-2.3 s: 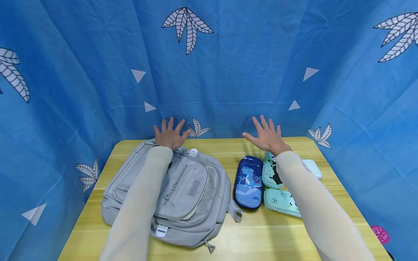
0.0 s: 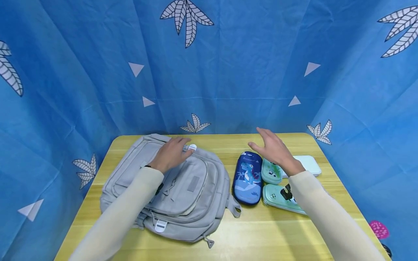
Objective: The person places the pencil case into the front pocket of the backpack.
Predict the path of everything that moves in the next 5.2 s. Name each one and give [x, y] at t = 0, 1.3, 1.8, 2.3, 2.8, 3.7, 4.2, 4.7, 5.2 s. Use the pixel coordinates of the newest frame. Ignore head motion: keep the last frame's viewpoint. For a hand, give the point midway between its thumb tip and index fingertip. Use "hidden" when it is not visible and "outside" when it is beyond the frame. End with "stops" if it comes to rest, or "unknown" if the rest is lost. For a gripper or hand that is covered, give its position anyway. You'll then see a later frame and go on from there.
left hand: [194, 145] [191, 168] [191, 178] [191, 187] [194, 193] [198, 198] stops
right hand: [254, 135] [265, 148] [269, 151] [270, 155] [269, 157] stops

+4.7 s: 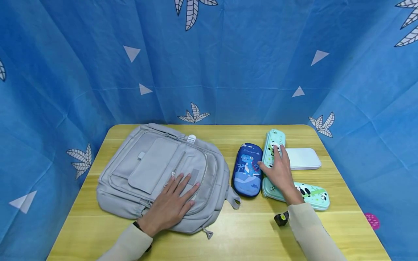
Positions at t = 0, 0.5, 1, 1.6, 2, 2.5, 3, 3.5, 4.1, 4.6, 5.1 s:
mint green panda pencil case: [274, 152] [274, 152] [274, 152] [274, 152] [275, 152] [275, 151] [273, 152] [274, 152] [268, 154] [261, 157] [254, 160]
left hand: [198, 191] [198, 190] [196, 187] [193, 182] [190, 179] [185, 174] [184, 174] [187, 178] [189, 181] [185, 177] [181, 172]

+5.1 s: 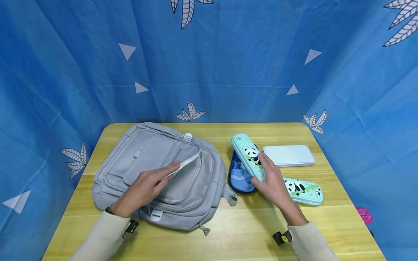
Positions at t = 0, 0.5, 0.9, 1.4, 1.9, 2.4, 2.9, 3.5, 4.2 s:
mint green panda pencil case: [250, 157] [244, 160] [236, 162] [223, 171] [214, 175] [203, 180] [191, 184] [182, 187] [183, 187]
left hand: [177, 170] [171, 164] [165, 156] [162, 150] [161, 147] [161, 146] [161, 147] stops
right hand: [258, 164] [252, 168] [247, 169] [234, 176] [226, 181] [216, 185] [204, 188] [194, 190] [199, 190]

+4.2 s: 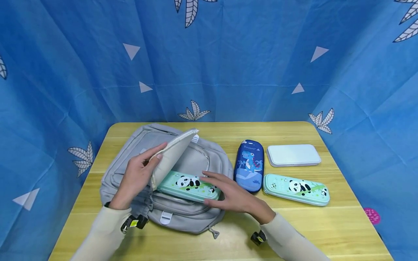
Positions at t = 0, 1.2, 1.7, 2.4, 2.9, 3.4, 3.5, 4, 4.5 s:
mint green panda pencil case: [187, 186] [184, 186] [176, 185] [169, 184] stops
right hand: [203, 189] [204, 189] [195, 189] [186, 188] [191, 185] [193, 187] [192, 187] [185, 185] [181, 184]

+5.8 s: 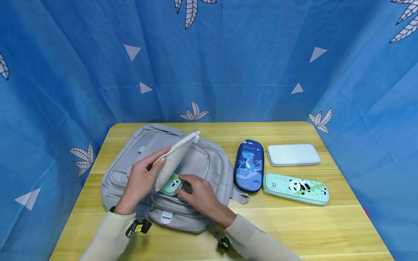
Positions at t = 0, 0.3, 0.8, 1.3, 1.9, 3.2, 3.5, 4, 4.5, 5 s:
right hand: [179, 182] [183, 184] [200, 180] [213, 178] [228, 178] [268, 179] [274, 180] [284, 179] [292, 180] [297, 182]

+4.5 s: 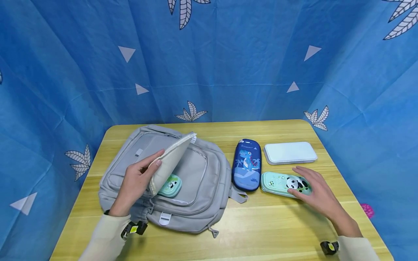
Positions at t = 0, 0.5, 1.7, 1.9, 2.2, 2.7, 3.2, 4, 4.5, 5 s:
mint green panda pencil case: [294, 186] [294, 186] [294, 186] [294, 186] [294, 186] [294, 187] [295, 187] [293, 181] [285, 178] [276, 174]
right hand: [290, 178] [295, 180] [304, 182] [304, 183] unknown

